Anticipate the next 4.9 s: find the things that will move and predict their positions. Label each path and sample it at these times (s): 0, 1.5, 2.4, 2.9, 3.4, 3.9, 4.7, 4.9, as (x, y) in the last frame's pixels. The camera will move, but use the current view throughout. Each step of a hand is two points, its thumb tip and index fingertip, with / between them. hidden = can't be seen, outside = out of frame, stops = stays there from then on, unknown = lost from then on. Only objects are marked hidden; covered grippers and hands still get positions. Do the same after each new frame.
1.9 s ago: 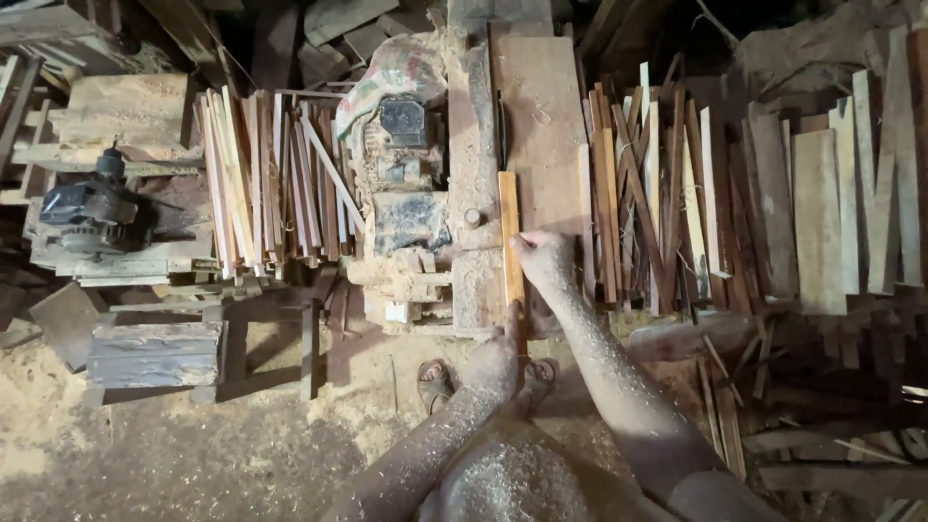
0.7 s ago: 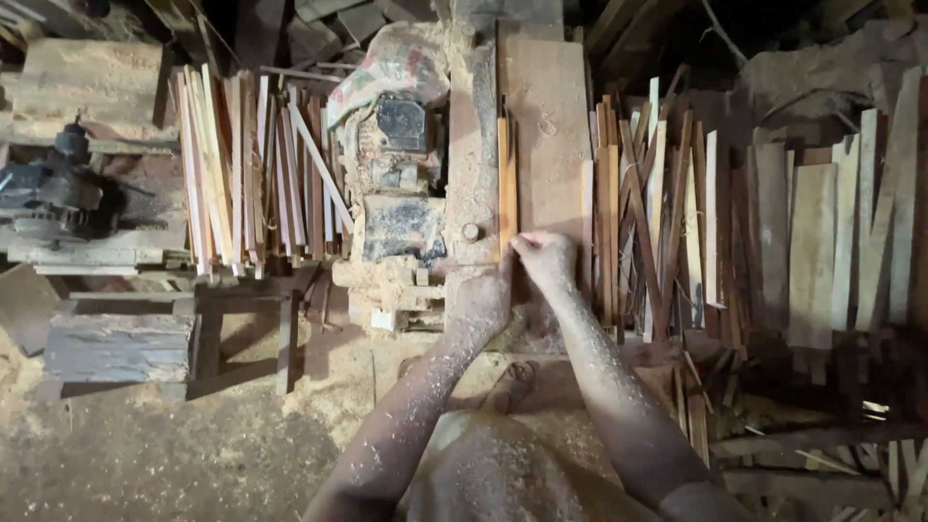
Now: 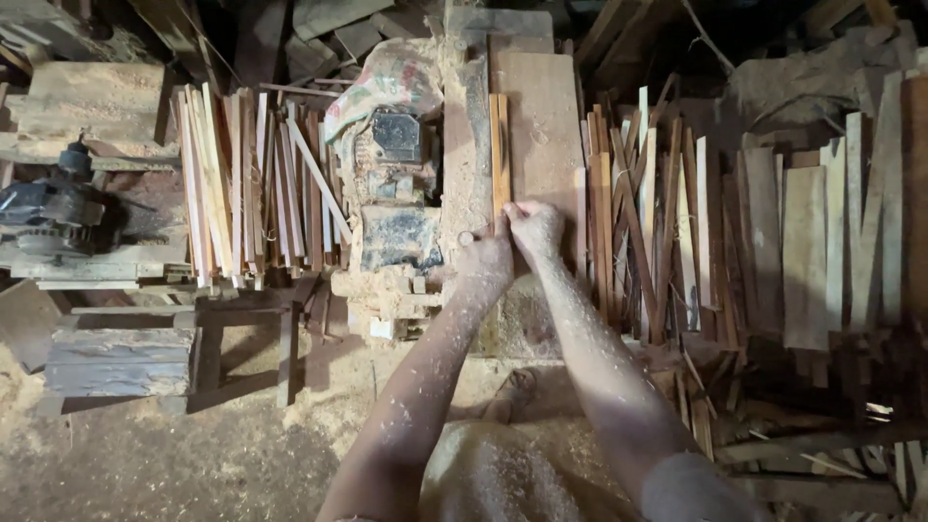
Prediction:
orange wooden strip: (500, 157) (599, 229) (322, 189) (311, 164) (329, 203) stops
bunch of pale wooden strips: (580, 225) (568, 240) (284, 205) (277, 172) (280, 179) hidden hidden hidden
reddish-brown plank: hidden hidden hidden hidden hidden (777, 237) (725, 214) (678, 216)
left hand: (501, 261)/(502, 220) (617, 322)/(602, 330) (316, 283)/(310, 271) (309, 243)/(286, 220) (342, 302)/(347, 288) (587, 315)/(580, 278) (707, 294)/(691, 296) (666, 299)/(649, 292)
right hand: (503, 208)/(509, 208) (570, 299)/(587, 294) (329, 268)/(345, 265) (298, 220)/(319, 212) (326, 274)/(330, 256) (608, 276)/(627, 258) (723, 265)/(750, 262) (711, 263)/(739, 257)

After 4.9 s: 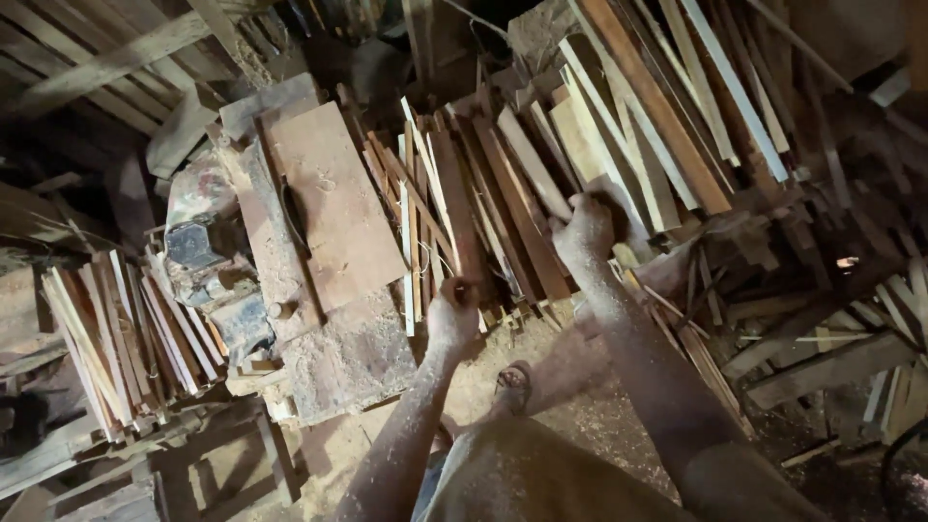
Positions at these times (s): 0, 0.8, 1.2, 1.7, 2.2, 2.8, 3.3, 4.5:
brown wooden board: (534, 164) (447, 223) (377, 317) (338, 328) (326, 301) (307, 265) (301, 236) (333, 394)
left hand: (480, 285)/(473, 283) (493, 301)/(487, 289) (404, 382)/(405, 362) (383, 416)/(346, 386) (361, 416)/(355, 390) (341, 369)/(335, 330) (334, 324)/(327, 299) (307, 435)/(305, 486)
right hand: (550, 220)/(572, 204) (464, 255)/(478, 249) (361, 318)/(384, 291) (324, 332)/(344, 319) (318, 305)/(338, 303) (312, 310)/(342, 300) (305, 277)/(331, 271) (355, 381)/(336, 362)

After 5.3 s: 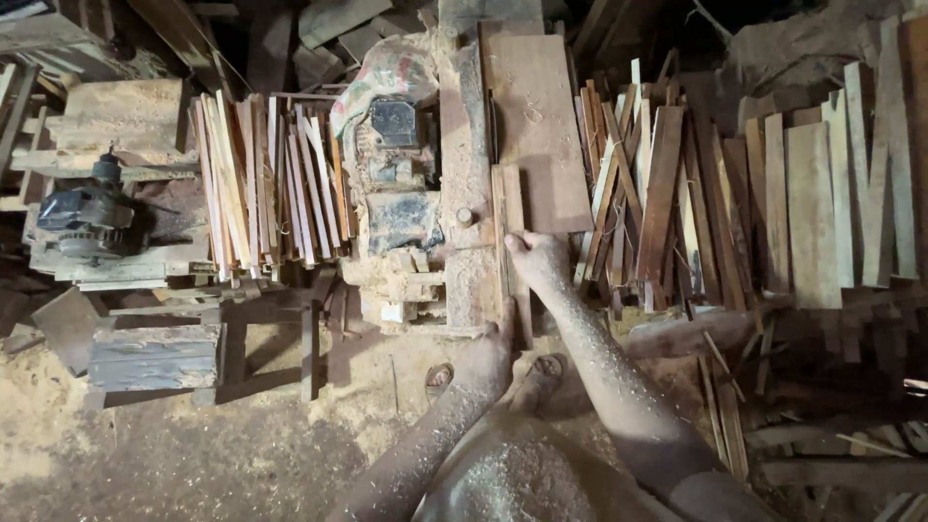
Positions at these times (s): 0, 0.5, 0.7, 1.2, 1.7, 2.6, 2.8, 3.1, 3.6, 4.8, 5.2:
brown wooden board: (512, 249) (509, 234) (508, 224) (507, 200) (504, 165) (597, 246) (593, 252) (571, 315) (517, 277) (498, 185) (498, 152)
left hand: (517, 362)/(507, 303) (518, 345)/(507, 291) (516, 338)/(507, 284) (515, 309)/(506, 261) (503, 271)/(507, 225) (573, 304)/(563, 281) (566, 284)/(553, 265) (545, 308)/(551, 284) (539, 352)/(500, 306) (506, 296)/(506, 253) (520, 253)/(504, 219)
right hand: (498, 238)/(514, 235) (499, 225)/(511, 223) (499, 217)/(509, 216) (500, 209)/(509, 209) (495, 198)/(511, 200) (610, 263)/(606, 271) (597, 268)/(597, 272) (582, 294)/(574, 323) (501, 255)/(517, 244) (491, 224)/(503, 226) (489, 190)/(499, 195)

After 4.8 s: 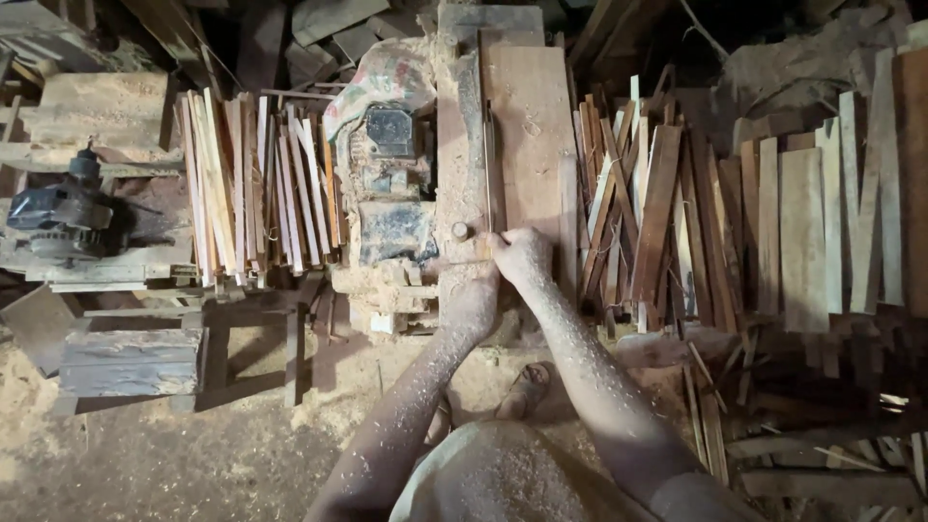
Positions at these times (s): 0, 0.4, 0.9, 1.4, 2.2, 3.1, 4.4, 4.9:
brown wooden board: (493, 196) (495, 163) (498, 278) (536, 248) (500, 250) (499, 190) (501, 274) (498, 270)
left hand: (499, 310)/(500, 266) (514, 266)/(498, 231) (498, 342)/(484, 331) (515, 353)/(492, 309) (500, 367)/(496, 346) (503, 301)/(503, 269) (511, 344)/(505, 341) (520, 376)/(491, 326)
right hand: (485, 236)/(497, 237) (484, 201)/(493, 205) (504, 322)/(511, 330) (507, 257)/(524, 273) (482, 241)/(498, 244) (492, 240)/(503, 235) (572, 274)/(581, 270) (495, 254)/(501, 245)

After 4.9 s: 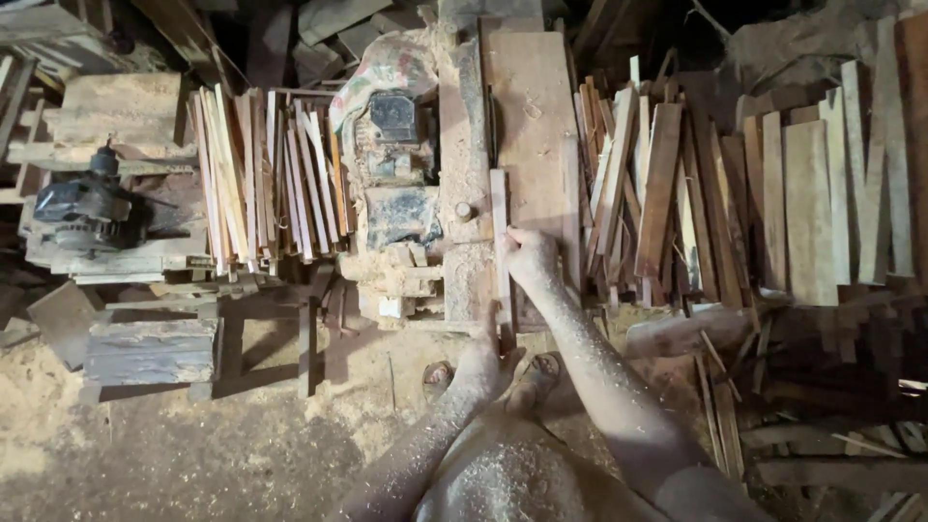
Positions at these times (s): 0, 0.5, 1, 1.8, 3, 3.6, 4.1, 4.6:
brown wooden board: (502, 249) (500, 219) (496, 184) (505, 267) (501, 228) (499, 171) (495, 142) (516, 251)
left hand: (524, 352)/(495, 303) (508, 336)/(506, 287) (504, 301)/(505, 251) (516, 335)/(510, 347) (512, 343)/(500, 286) (501, 284)/(501, 231) (507, 253)/(501, 209) (530, 328)/(522, 318)
right hand: (499, 236)/(505, 227) (499, 210)/(504, 203) (495, 226)/(503, 221) (523, 303)/(513, 289) (493, 215)/(500, 213) (502, 225)/(511, 219) (501, 201)/(507, 198) (570, 268)/(574, 263)

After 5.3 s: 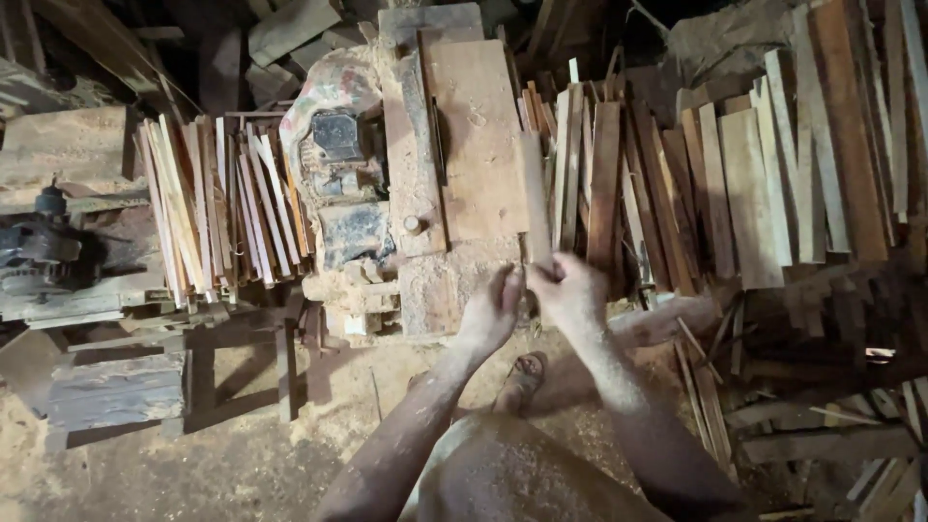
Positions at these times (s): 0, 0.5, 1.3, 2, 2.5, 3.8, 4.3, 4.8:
brown wooden board: (511, 233) (543, 212) stops
narrow pinkish wooden slat: (536, 210) (459, 258) (448, 210) (441, 164) (474, 280) (448, 216) (438, 168) (455, 246)
left hand: (521, 282)/(517, 271) (476, 339)/(465, 330) (470, 322)/(461, 278) (452, 274)/(455, 252) (450, 320)/(458, 329) (462, 335)/(457, 279) (450, 276)/(451, 228) (485, 342)/(454, 312)
right hand: (518, 274)/(537, 270) (464, 244)/(466, 239) (452, 232)/(455, 225) (455, 214)/(457, 207) (473, 279)/(474, 265) (451, 245)/(461, 235) (451, 221)/(457, 218) (466, 307)/(474, 310)

